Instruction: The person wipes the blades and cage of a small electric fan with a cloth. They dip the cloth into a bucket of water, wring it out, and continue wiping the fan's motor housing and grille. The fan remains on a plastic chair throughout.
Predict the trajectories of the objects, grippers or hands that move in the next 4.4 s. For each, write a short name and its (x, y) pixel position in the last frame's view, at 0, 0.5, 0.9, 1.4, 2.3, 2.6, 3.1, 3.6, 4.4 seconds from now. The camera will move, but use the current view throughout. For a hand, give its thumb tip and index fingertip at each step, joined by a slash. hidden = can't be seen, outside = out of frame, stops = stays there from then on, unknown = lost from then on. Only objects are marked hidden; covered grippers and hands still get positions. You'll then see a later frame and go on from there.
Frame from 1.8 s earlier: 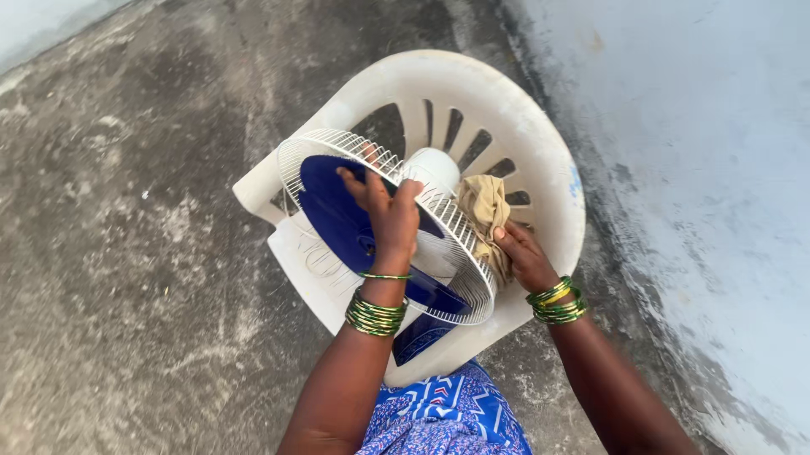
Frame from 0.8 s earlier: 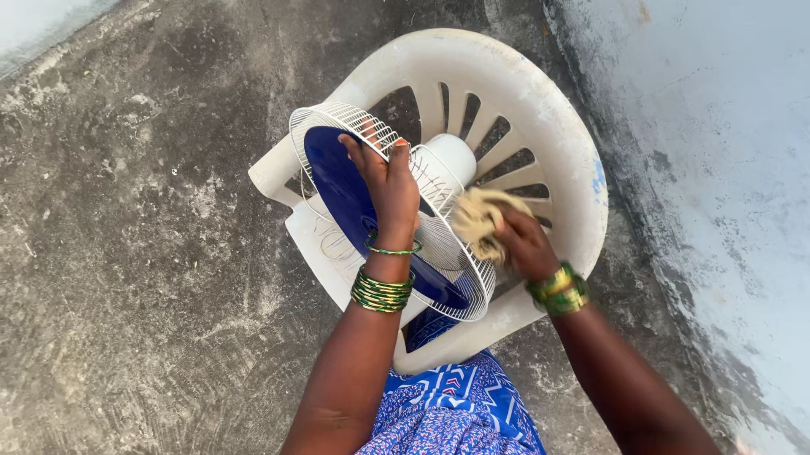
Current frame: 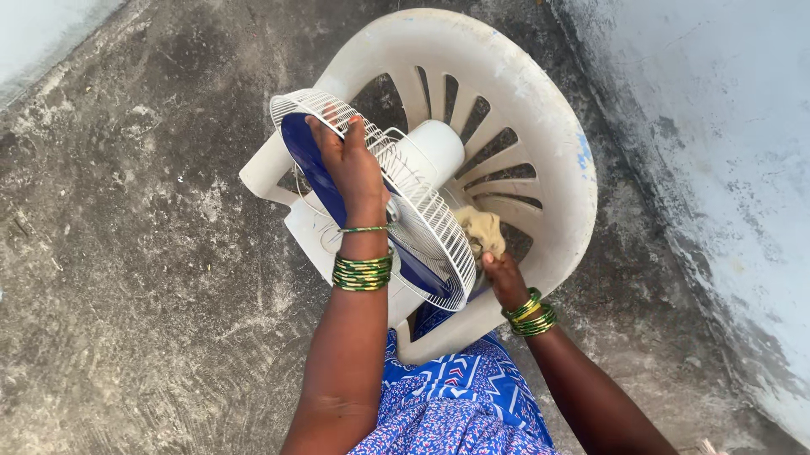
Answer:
white electric fan with blue blades: (385, 198) (384, 199) (384, 200) (336, 265) (241, 300) (252, 308) (265, 313) (276, 299) (281, 300)
beige cleaning cloth: (480, 233) (447, 173) (466, 219) (421, 290) (318, 266) (325, 278) (370, 276) (297, 213) (327, 161)
left hand: (355, 119)/(329, 100) (356, 122)/(320, 101) (357, 133)/(333, 105) (286, 242)/(267, 200) (181, 315)/(177, 279) (195, 296)/(203, 288) (213, 293)/(221, 286) (233, 271)/(242, 266) (223, 255)/(234, 264)
right hand: (483, 253)/(469, 257) (461, 195)/(442, 190) (468, 240)/(454, 246) (434, 289)/(429, 303) (296, 310)/(282, 292) (309, 301)/(301, 286) (383, 297)/(368, 249) (288, 196)/(280, 169) (324, 169)/(325, 153)

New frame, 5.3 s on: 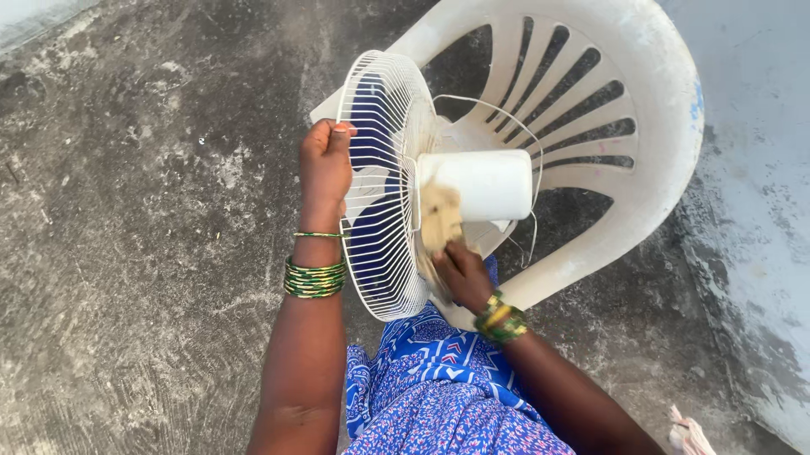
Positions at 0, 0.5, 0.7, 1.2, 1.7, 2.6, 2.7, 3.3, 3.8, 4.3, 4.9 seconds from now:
white electric fan with blue blades: (409, 190) (418, 188) (411, 190) (404, 182) (407, 173) (406, 171) (402, 171) (404, 167) stops
beige cleaning cloth: (440, 222) (480, 159) (505, 173) (508, 160) (529, 199) (491, 179) (507, 198) (503, 176) (505, 183) (520, 174) (509, 185)
left hand: (344, 123)/(356, 133) (380, 130)/(375, 123) (389, 164)/(364, 146) (386, 144)/(360, 137) (376, 127)/(351, 111) (368, 126)/(341, 107) (362, 126)/(335, 108) (362, 123)/(336, 105) (366, 122)/(338, 105) (362, 124)/(334, 107) (369, 121)/(344, 99)
right hand: (440, 250)/(445, 258) (460, 187)/(481, 178) (436, 189)/(441, 158) (427, 153)/(439, 137) (499, 234)/(486, 225) (471, 205)/(460, 189) (476, 224)/(464, 211) (463, 194)/(463, 181) (464, 198)/(463, 184) (474, 186)/(478, 167) (486, 210)/(482, 203)

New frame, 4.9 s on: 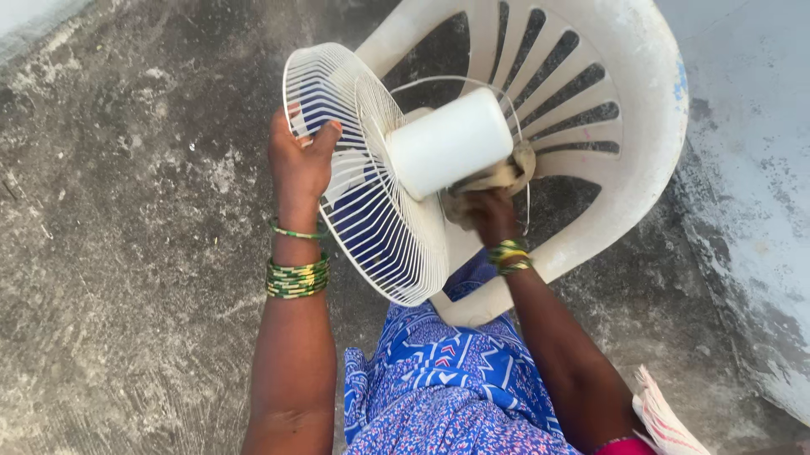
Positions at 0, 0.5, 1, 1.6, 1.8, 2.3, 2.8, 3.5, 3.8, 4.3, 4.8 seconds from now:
white electric fan with blue blades: (383, 169) (382, 165) (387, 161) (411, 161) (422, 169) (425, 175) (403, 199) (394, 189) (397, 187) (398, 179) (409, 182)
beige cleaning cloth: (494, 179) (483, 107) (469, 121) (470, 153) (477, 173) (500, 159) (454, 183) (461, 199) (436, 170) (454, 189) (453, 177)
left hand: (337, 126)/(311, 105) (328, 134)/(300, 104) (338, 136)/(306, 106) (381, 147)/(346, 101) (402, 173)/(367, 116) (407, 170)/(366, 125) (389, 191)/(344, 161) (368, 175)/(323, 144) (368, 173)/(324, 142) (372, 173)/(322, 139) (386, 176)/(338, 139)
right hand: (472, 206)/(468, 199) (498, 140)/(492, 114) (491, 134)/(478, 132) (502, 158)/(487, 158) (496, 178)/(479, 171) (459, 183)/(440, 171) (472, 192)/(464, 183) (479, 204)/(474, 200) (449, 176)/(446, 173) (470, 202)/(464, 196) (464, 190)/(461, 188)

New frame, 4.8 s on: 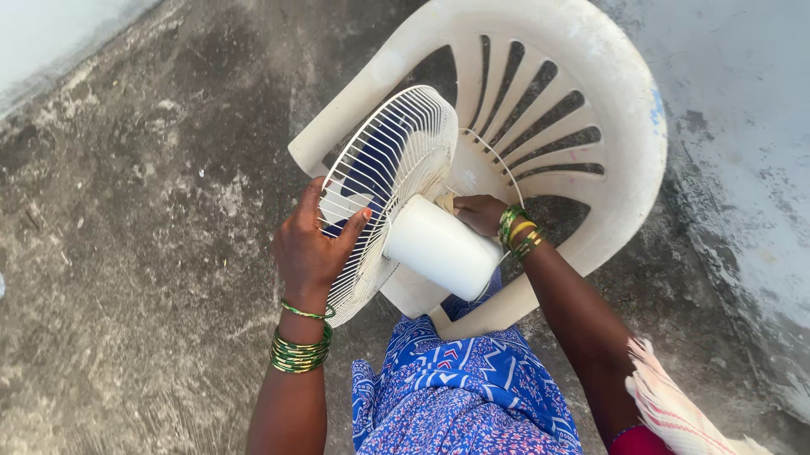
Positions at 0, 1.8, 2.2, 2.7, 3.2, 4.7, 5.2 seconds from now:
white electric fan with blue blades: (394, 217) (395, 284) (387, 277) (379, 283) (379, 257) (383, 206) (380, 196)
beige cleaning cloth: (445, 202) (431, 262) (418, 243) (446, 254) (450, 246) (449, 154) (439, 168)
right hand: (457, 215)/(455, 212) (415, 252)/(390, 205) (424, 252)/(401, 208) (453, 245)/(462, 207) (411, 270)/(416, 243) (438, 185)/(441, 169) (433, 195)/(428, 183)

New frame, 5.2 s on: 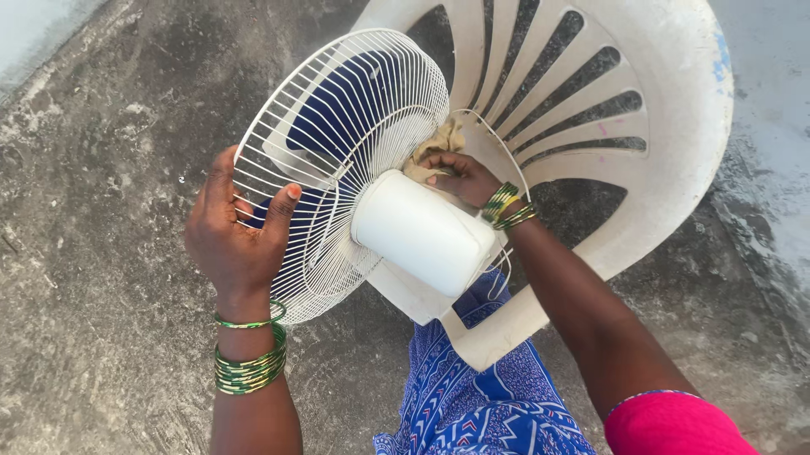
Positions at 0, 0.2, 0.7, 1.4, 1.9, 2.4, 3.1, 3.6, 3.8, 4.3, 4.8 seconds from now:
white electric fan with blue blades: (363, 196) (358, 200) (368, 215) (375, 210) (369, 203) (386, 205) (393, 212) (381, 210) (387, 216) (389, 216) (385, 226)
beige cleaning cloth: (434, 152) (459, 185) (411, 176) (433, 114) (461, 162) (396, 137) (422, 121) (449, 71) (422, 61) (425, 90) (488, 78)
left hand: (305, 183)/(247, 148) (300, 184)/(240, 148) (321, 195)/(258, 158) (322, 207)/(265, 167) (306, 212)/(255, 173) (347, 209)/(291, 162) (360, 199)/(310, 151) (370, 199)/(309, 146) (371, 195)/(308, 146) (389, 199)/(331, 145) (388, 199)/(326, 144)
right hand: (429, 184)/(422, 170) (475, 226)/(462, 216) (412, 177)/(408, 165) (439, 154)/(437, 125) (449, 199)/(445, 182) (384, 177)/(393, 133) (334, 198)/(332, 151) (454, 41)/(438, 50) (411, 75)/(409, 63) (428, 96)/(432, 78) (492, 66)/(486, 54)

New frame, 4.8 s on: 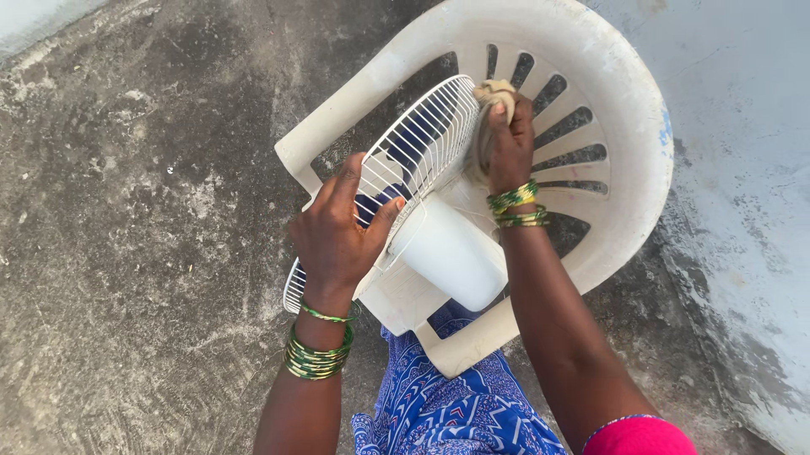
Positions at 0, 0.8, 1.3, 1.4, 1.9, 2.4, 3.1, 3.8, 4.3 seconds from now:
white electric fan with blue blades: (399, 217) (399, 238) (404, 230) (402, 236) (395, 234) (411, 227) (436, 238) (423, 244) (425, 234)
beige cleaning cloth: (490, 114) (425, 177) (598, 302) (457, 242) (440, 210) (453, 269) (505, 394) (409, 279) (432, 258)
left hand: (404, 196)/(361, 144) (408, 181)/(363, 131) (409, 166)/(388, 139) (407, 175)/(412, 164) (359, 232)/(383, 220) (360, 230)/(393, 224) (377, 237)/(407, 229) (378, 249)/(413, 235) (373, 247)/(406, 233)
right hand: (494, 105)/(490, 95) (421, 175)/(431, 163) (556, 324)/(521, 282) (455, 274)/(457, 231) (410, 214)/(448, 171) (379, 298)/(400, 277) (575, 443)/(586, 375) (381, 303)/(412, 276) (416, 266)/(421, 250)

